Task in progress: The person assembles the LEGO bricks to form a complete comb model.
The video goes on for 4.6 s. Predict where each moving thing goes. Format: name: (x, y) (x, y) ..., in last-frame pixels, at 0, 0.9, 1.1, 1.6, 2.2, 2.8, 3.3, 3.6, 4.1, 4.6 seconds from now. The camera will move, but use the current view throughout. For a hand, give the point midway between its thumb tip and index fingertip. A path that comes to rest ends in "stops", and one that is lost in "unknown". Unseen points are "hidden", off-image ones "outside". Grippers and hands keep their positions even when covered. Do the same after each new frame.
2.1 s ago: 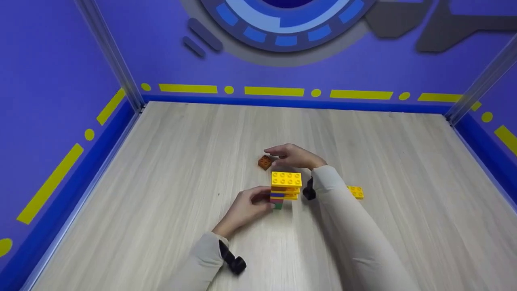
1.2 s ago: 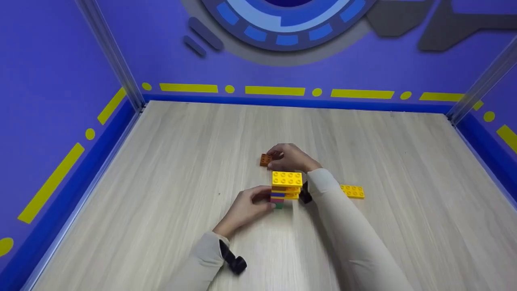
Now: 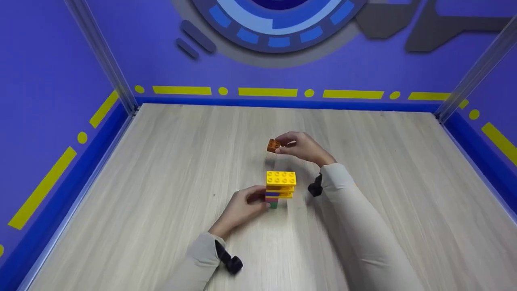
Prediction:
brown square LEGO brick: (274, 145) (282, 144) (282, 146) (280, 157) (277, 167) (274, 172) stops
right hand: (278, 149) (287, 148) (286, 150) (285, 161) (281, 172) (279, 176) stops

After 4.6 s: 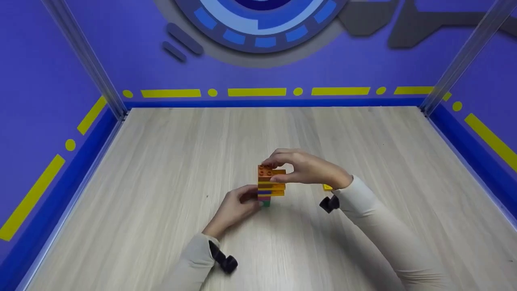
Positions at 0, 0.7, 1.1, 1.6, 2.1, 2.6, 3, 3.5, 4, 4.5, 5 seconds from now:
flat yellow LEGO plate: (328, 188) (328, 188) (328, 188) (328, 188) (334, 185) (333, 184) (330, 183) (325, 178) (318, 172) (309, 167) (300, 163)
right hand: (270, 177) (299, 172) (314, 176) (330, 183) (332, 189) (332, 189) (329, 188) (324, 182) (316, 176) (306, 172) (298, 168)

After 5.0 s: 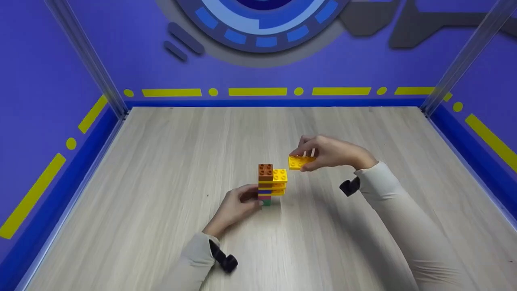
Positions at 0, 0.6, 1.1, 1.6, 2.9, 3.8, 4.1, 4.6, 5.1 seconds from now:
brown square LEGO brick: (266, 172) (266, 172) (266, 172) (266, 172) (266, 172) (266, 178) (266, 176) (275, 160) (282, 144)
flat yellow LEGO plate: (301, 162) (290, 162) (279, 164) (273, 166) (273, 168) (273, 168) (274, 165) (282, 151) (287, 138)
multicolored LEGO comb assembly: (270, 188) (269, 188) (270, 189) (270, 189) (269, 189) (270, 189) (270, 187) (278, 179) (282, 170)
left hand: (266, 197) (266, 197) (266, 197) (266, 197) (266, 197) (266, 197) (267, 197) (275, 191) (278, 180)
right hand: (298, 168) (287, 167) (277, 170) (270, 171) (270, 173) (270, 173) (274, 171) (285, 156) (295, 142)

